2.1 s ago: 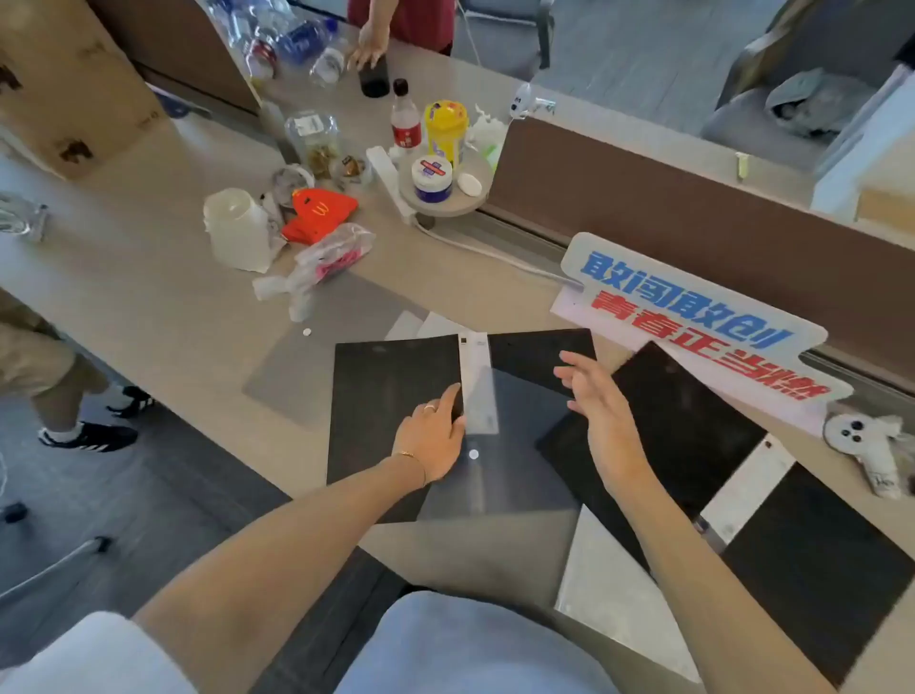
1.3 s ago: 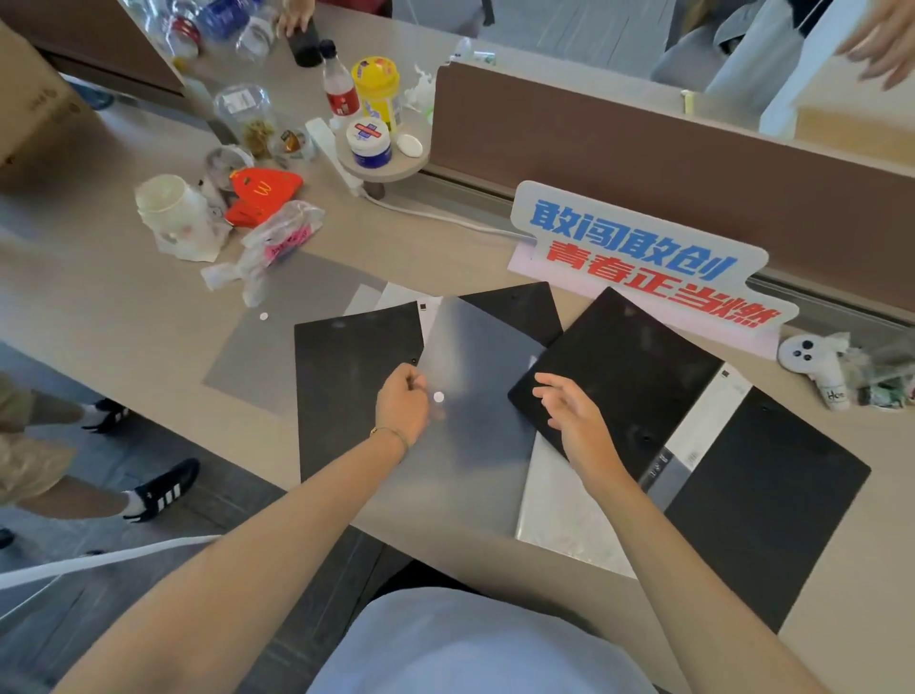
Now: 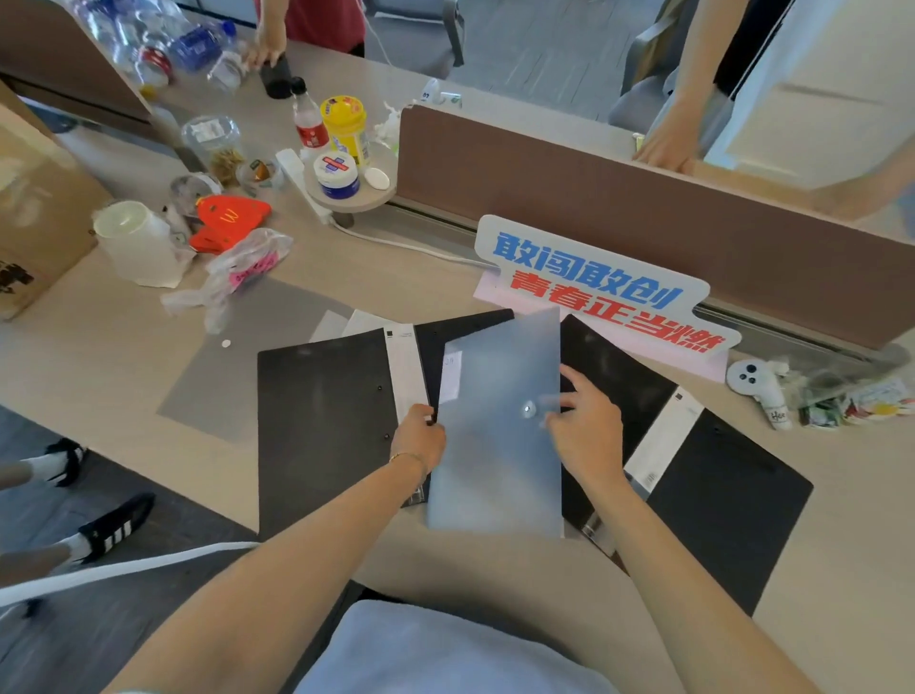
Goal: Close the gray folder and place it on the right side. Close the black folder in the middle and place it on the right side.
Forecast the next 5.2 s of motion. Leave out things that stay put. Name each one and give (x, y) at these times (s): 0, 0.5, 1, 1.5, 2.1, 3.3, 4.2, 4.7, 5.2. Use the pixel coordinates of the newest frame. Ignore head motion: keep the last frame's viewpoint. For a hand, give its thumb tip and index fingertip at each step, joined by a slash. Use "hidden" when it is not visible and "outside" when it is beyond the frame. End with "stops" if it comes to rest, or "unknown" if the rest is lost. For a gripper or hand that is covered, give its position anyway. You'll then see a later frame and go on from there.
translucent gray folder: (497, 426) (508, 430) (510, 433) (482, 421) (481, 393) (838, 592) (831, 573) stops
black folder with white spine label: (658, 451) (658, 451) (658, 451) (658, 451) (658, 451) (658, 451) (643, 465) (634, 462) (584, 431)
left hand: (434, 428)/(434, 412) (448, 414)/(460, 418) (458, 395)/(451, 398) (423, 366)/(416, 359) (416, 323)/(408, 316) (762, 541)/(755, 488) (553, 432)/(544, 403) (508, 411)/(502, 387) (494, 431)/(485, 396)
right hand: (538, 404)/(552, 365) (570, 433)/(577, 397) (574, 441)/(581, 406) (538, 432)/(550, 399) (526, 390)/(543, 367) (852, 604)/(904, 598) (658, 483)/(655, 491) (612, 495)/(631, 494) (566, 472)/(582, 459)

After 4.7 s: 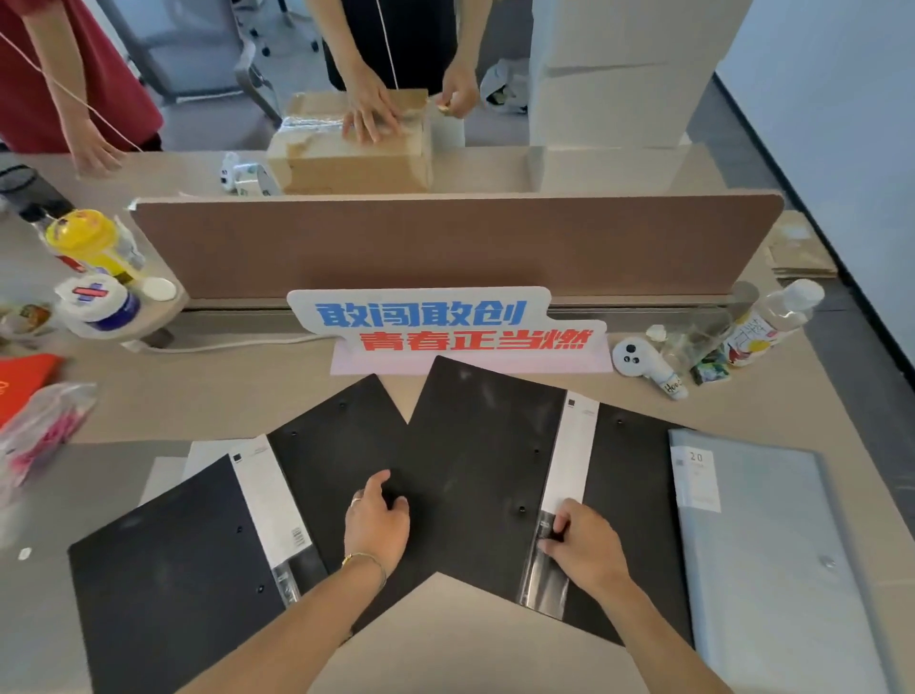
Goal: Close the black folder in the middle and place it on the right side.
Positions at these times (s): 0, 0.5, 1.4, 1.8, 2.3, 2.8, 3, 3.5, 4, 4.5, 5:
black folder with white spine label: (555, 494) (494, 480) (461, 490) (455, 493) (455, 491) (312, 477) (255, 486) (340, 491) (626, 520) (784, 574) (785, 568)
left hand: (398, 497)/(387, 470) (389, 529)/(371, 488) (476, 529)/(419, 478) (459, 525)/(409, 481) (413, 465)/(380, 455) (232, 464)/(219, 455) (159, 498)/(151, 473) (245, 496)/(243, 475) (528, 472)/(517, 471) (707, 552)/(682, 528) (719, 549)/(695, 525)
right hand: (542, 546)/(559, 538) (484, 541)/(498, 518) (502, 500)/(510, 462) (591, 473)/(605, 453) (597, 476)/(589, 476) (411, 430)/(400, 415) (360, 433)/(363, 417) (423, 437)/(414, 402) (695, 487)/(701, 458) (833, 553)/(877, 529) (822, 555)/(868, 535)

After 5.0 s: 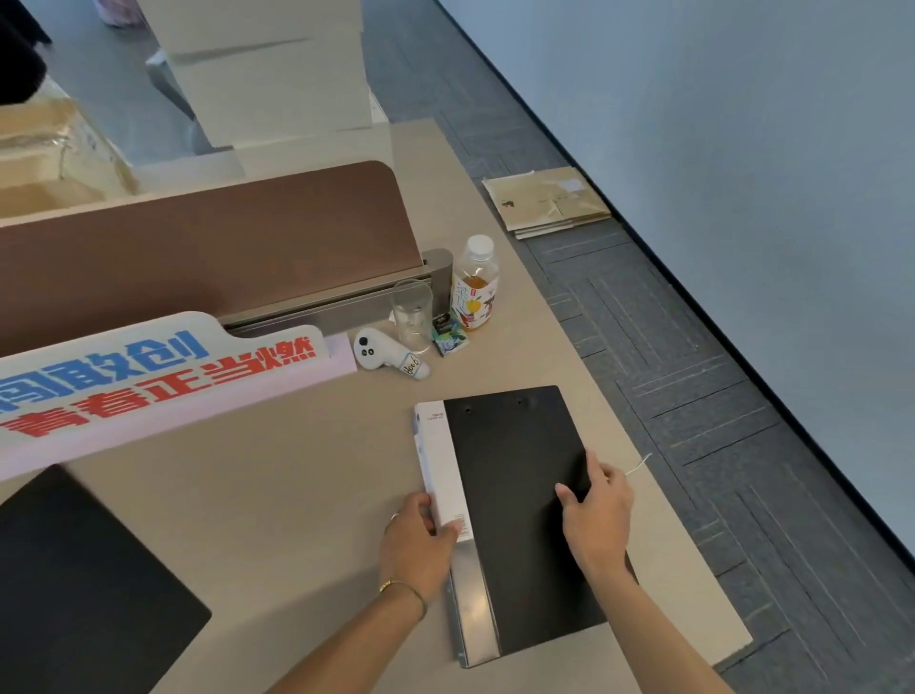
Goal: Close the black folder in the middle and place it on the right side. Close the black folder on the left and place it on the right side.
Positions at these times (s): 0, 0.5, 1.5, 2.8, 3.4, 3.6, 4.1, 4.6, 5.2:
black folder with white spine label: (71, 601) (71, 601) (71, 601) outside outside outside outside outside (357, 502)
left hand: (461, 522)/(442, 506) (353, 505)/(347, 477) outside outside outside outside outside outside (222, 510)/(215, 478)
right hand: (560, 486)/(593, 452) (479, 478)/(486, 435) outside outside outside outside outside outside (384, 455)/(432, 387)

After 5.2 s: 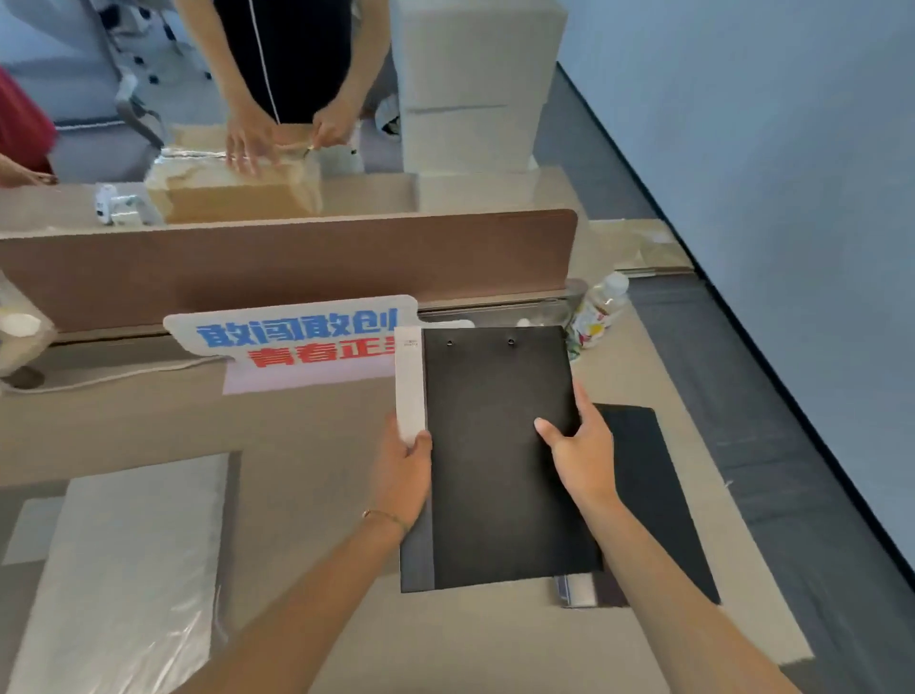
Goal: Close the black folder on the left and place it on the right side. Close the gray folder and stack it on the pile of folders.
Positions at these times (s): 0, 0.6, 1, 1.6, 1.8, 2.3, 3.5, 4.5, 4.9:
black folder with white spine label: (495, 458) (599, 508) (586, 510) (616, 500) (598, 474) stops
translucent gray folder: (93, 572) (93, 572) (93, 572) (93, 572) (93, 572) (93, 572) (199, 564) (201, 571) (230, 548)
left hand: (427, 434)/(418, 412) (579, 483)/(565, 460) (569, 484)/(538, 444) (501, 456)/(485, 415) (434, 454)/(416, 412) (147, 533)/(113, 491) outside outside outside/(20, 576)
right hand: (539, 420)/(577, 378) (665, 479)/(686, 452) (646, 480)/(666, 454) (556, 432)/(560, 394) (481, 430)/(476, 388) (233, 500)/(216, 454) (15, 650)/outside outside (92, 535)/(103, 537)

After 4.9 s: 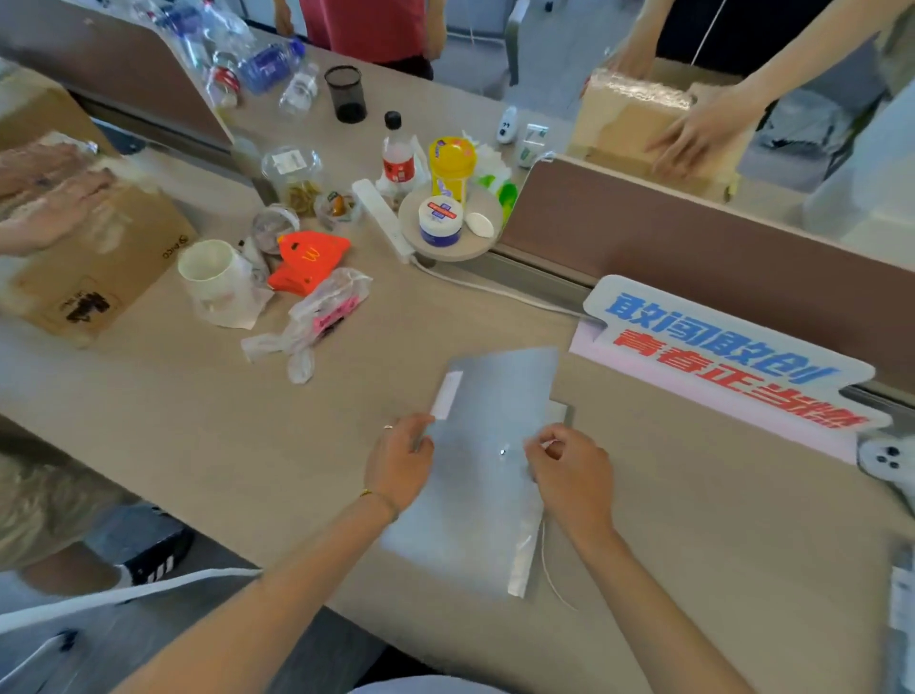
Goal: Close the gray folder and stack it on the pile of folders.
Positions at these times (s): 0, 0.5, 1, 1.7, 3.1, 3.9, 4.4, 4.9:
translucent gray folder: (914, 668) (914, 668) (914, 668) (914, 668) hidden hidden hidden outside
translucent gray folder: (479, 465) (486, 480) (487, 469) (575, 461) (882, 676) (807, 654) (860, 629) (831, 587)
left hand: (424, 445)/(440, 432) (440, 447)/(440, 437) (464, 423)/(454, 417) (555, 414)/(550, 413) outside outside/(903, 629) outside (901, 602)/(902, 558)
right hand: (534, 447)/(535, 451) (562, 501)/(561, 476) (566, 497)/(564, 482) (692, 481)/(726, 454) outside outside outside outside

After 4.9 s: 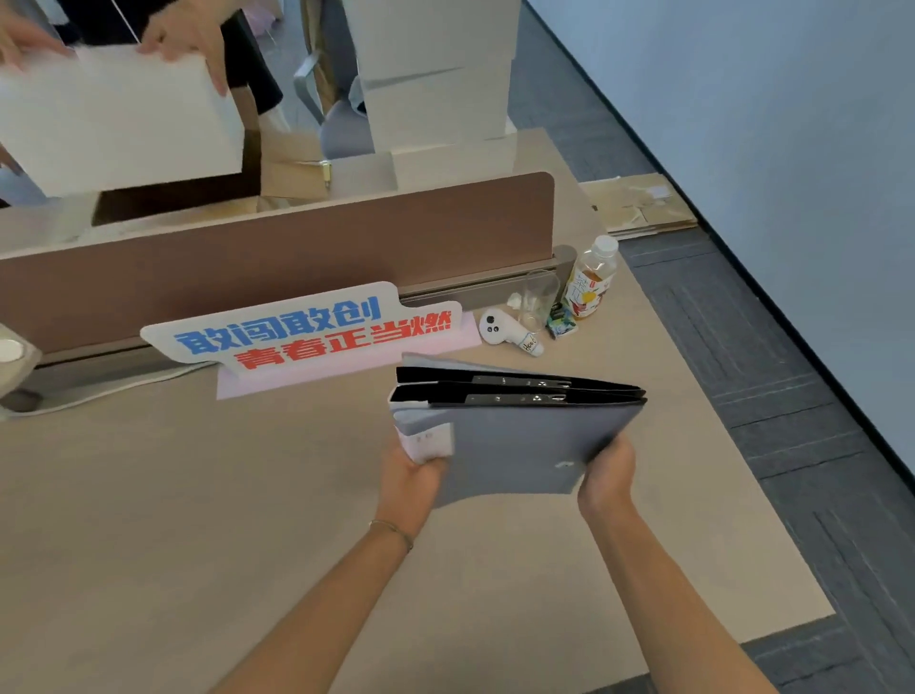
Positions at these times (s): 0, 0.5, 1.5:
translucent gray folder: (512, 446) (432, 442) (396, 437)
left hand: (441, 458)/(443, 420) (378, 430)/(386, 414) (334, 408)/(339, 407)
right hand: (599, 425)/(581, 412) (511, 384)/(493, 397) (442, 380)/(438, 386)

